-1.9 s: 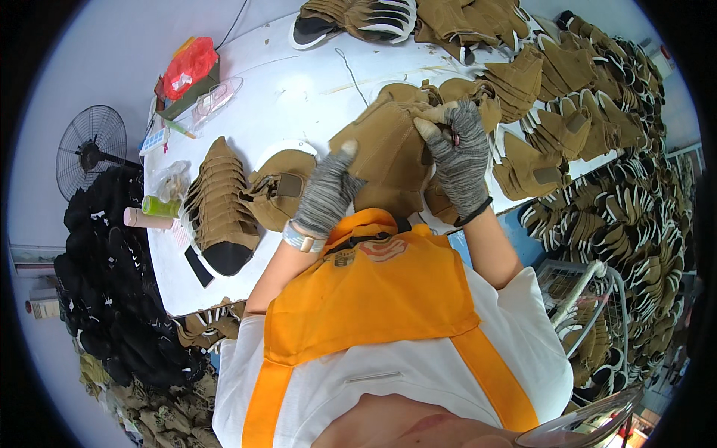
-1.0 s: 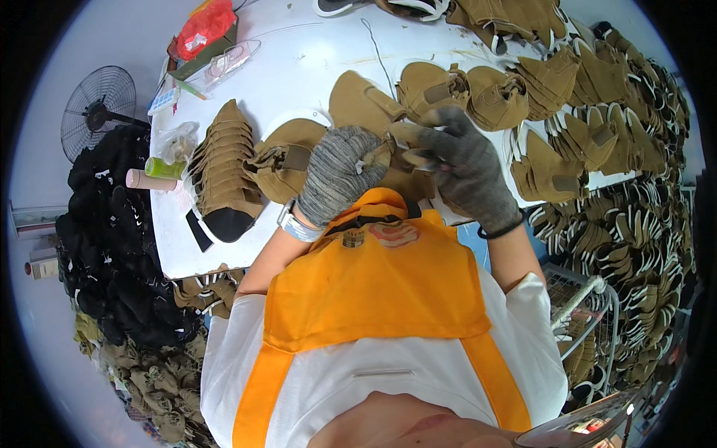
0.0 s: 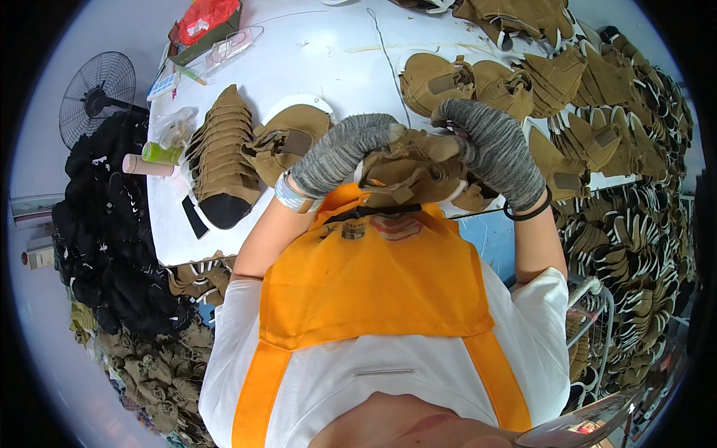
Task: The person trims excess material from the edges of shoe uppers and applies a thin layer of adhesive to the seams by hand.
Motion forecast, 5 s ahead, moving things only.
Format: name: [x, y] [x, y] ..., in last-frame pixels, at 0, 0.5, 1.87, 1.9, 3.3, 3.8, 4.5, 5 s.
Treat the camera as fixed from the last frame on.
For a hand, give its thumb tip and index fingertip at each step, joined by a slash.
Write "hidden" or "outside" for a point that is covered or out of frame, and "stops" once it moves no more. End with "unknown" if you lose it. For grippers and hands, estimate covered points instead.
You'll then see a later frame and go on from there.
brown shoe upper with white edge: [409, 166] [408, 161] [398, 178] [398, 178] [386, 104] [383, 133] [403, 92] [334, 61]
small pink thread snips: hidden hidden hidden hidden [425, 108] [459, 82] [482, 57] hidden
left hand: [385, 156]/[406, 135] [377, 137]/[396, 115] [392, 145]/[420, 129] [391, 145]/[418, 129] [328, 88]/[337, 80] [323, 90]/[327, 78] [365, 108]/[383, 85] [298, 93]/[328, 59]
right hand: [441, 138]/[441, 113] [456, 142]/[445, 116] [444, 150]/[434, 132] [444, 150]/[433, 133] [401, 125]/[398, 111] [449, 88]/[428, 95] [475, 58]/[458, 64] [467, 110]/[451, 101]

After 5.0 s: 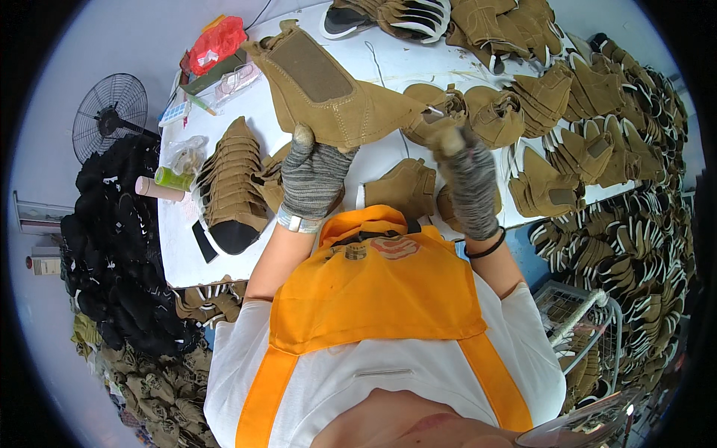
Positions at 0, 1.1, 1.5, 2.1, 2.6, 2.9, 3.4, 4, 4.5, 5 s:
brown shoe upper with white edge: [330, 99] [378, 106] [405, 122] [375, 127] [326, 143] [290, 182] [297, 175] [300, 176] [302, 175] [293, 178]
small pink thread snips: hidden hidden hidden [461, 107] [362, 129] [324, 140] [351, 145] [431, 153] [430, 204] [443, 190]
left hand: [300, 129]/[326, 97] [352, 151]/[385, 131] [348, 154]/[374, 135] [324, 173]/[350, 133] [273, 194]/[284, 166] [241, 191]/[251, 181] [253, 181]/[242, 170] [289, 167]/[281, 154] [287, 167]/[277, 154] [336, 247]/[334, 234]
right hand: [449, 137]/[437, 129] [429, 137]/[425, 135] [455, 102]/[433, 99] [466, 122]/[446, 113] [364, 130]/[350, 134] [310, 143]/[321, 152] [338, 146]/[347, 152] [422, 152]/[419, 160] [427, 210]/[431, 198] [418, 179]/[429, 160]

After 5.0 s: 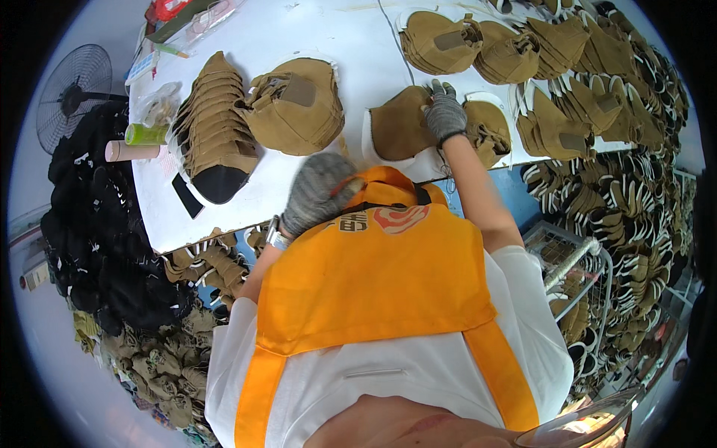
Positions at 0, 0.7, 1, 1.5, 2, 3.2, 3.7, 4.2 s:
brown shoe upper with black toe: [400, 123] [418, 56] [415, 41] [394, 49] [413, 60] [402, 86] [408, 89] [402, 79]
small pink thread snips: [461, 121] [498, 95] [488, 104] [468, 120] [473, 122] [431, 136] [421, 134] [430, 124]
left hand: [350, 182]/[347, 167] [398, 145]/[392, 118] [399, 97]/[377, 63] [376, 91]/[357, 70] [402, 103]/[369, 78] [404, 112]/[393, 103] [405, 108]/[398, 108] [401, 100]/[395, 99]
right hand: [426, 108]/[439, 89] [483, 88]/[479, 83] [465, 109]/[457, 106] [442, 114]/[441, 95] [448, 116]/[450, 116] [442, 134]/[437, 118] [424, 136]/[428, 123] [437, 126]/[438, 111]

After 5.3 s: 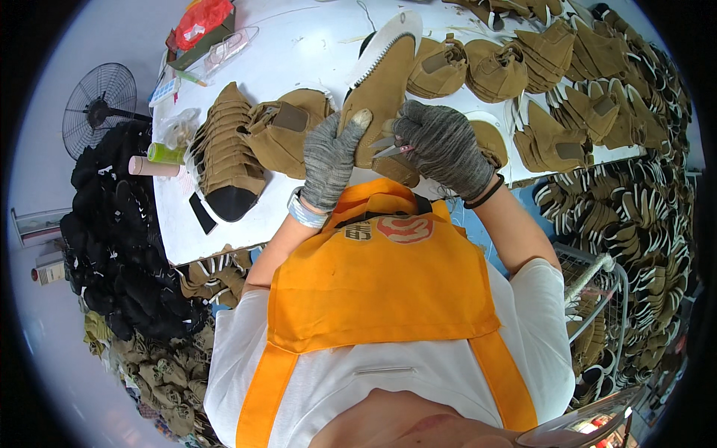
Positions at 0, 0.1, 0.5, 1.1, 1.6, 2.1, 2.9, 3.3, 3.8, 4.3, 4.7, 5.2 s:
brown shoe upper with black toe: [381, 103] [383, 104] [384, 110] [379, 95] [362, 64] [351, 61] [373, 88] [364, 80] [378, 99] [371, 79] [334, 70] [343, 78]
small pink thread snips: [391, 147] [389, 148] [435, 106] [391, 137] [417, 108] [452, 63] [447, 69] [449, 62] [438, 49] [488, 50] hidden hidden
left hand: [369, 119]/[368, 120] [370, 119]/[367, 123] [360, 113]/[363, 120] [369, 111]/[359, 112] [344, 86]/[348, 91] [318, 74]/[337, 76] [330, 96]/[354, 90] [293, 83]/[349, 76] [312, 82]/[370, 79] [295, 88]/[349, 71] [336, 113]/[337, 91] [317, 92]/[348, 76]
right hand: [400, 143]/[399, 131] [397, 144]/[393, 130] [415, 112]/[416, 101] [397, 134]/[396, 117] [402, 111]/[409, 97] [429, 64]/[432, 56] [409, 72]/[420, 54] [414, 60]/[423, 51] [401, 47]/[411, 42] [464, 34]/[452, 32] [427, 58]/[407, 80] [376, 97]/[370, 89]

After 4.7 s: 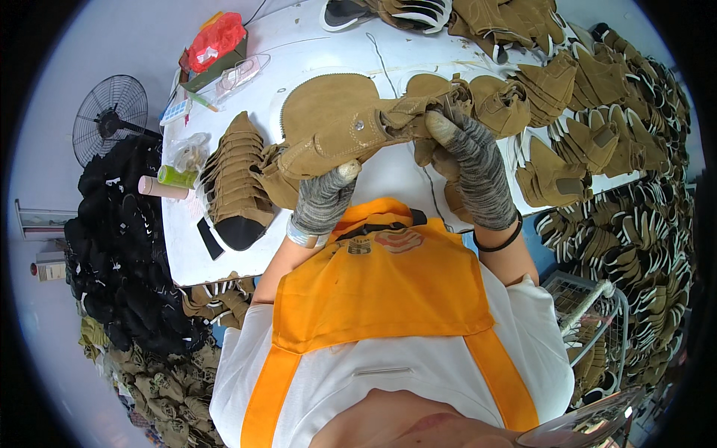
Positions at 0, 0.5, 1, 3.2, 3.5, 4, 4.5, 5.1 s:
brown shoe upper with black toe: [347, 123] [355, 129] [377, 141] [369, 159] [402, 163] [381, 142] [402, 148] [382, 158]
small pink thread snips: hidden hidden hidden hidden hidden [454, 148] [449, 142] [425, 162]
left hand: [348, 165]/[348, 140] [330, 143]/[359, 124] [381, 178]/[399, 179] [395, 193]/[388, 181] [343, 163]/[355, 152] [324, 162]/[339, 154] [333, 176]/[326, 166] [345, 177]/[331, 169]
right hand: [436, 118]/[416, 136] [386, 151]/[380, 141] [399, 146]/[397, 136] [416, 178]/[412, 162] [483, 137]/[475, 124] [434, 151]/[428, 147] [426, 149]/[425, 155] [405, 172]/[400, 162]

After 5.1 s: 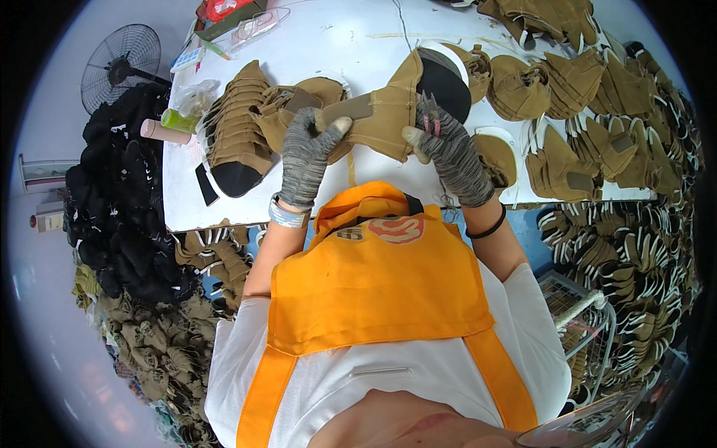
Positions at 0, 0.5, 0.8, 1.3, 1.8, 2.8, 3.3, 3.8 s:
brown shoe upper with black toe: [387, 110] [394, 121] [396, 118] [402, 103] [388, 93] [384, 84] [391, 91] [396, 100]
small pink thread snips: [431, 119] [442, 100] [444, 102] [458, 89] [442, 94] [397, 105] [400, 105] [407, 106]
left hand: [345, 124]/[332, 115] [351, 137]/[365, 130] [348, 107]/[372, 112] [355, 116]/[382, 115] [355, 117]/[378, 116] [351, 111]/[379, 117] [360, 112]/[393, 117] [369, 122]/[399, 123]
right hand: [408, 125]/[405, 116] [422, 118]/[418, 109] [415, 116]/[417, 91] [430, 84]/[432, 75] [420, 86]/[425, 68] [397, 120]/[407, 105] [400, 119]/[407, 111] [411, 121]/[415, 110]

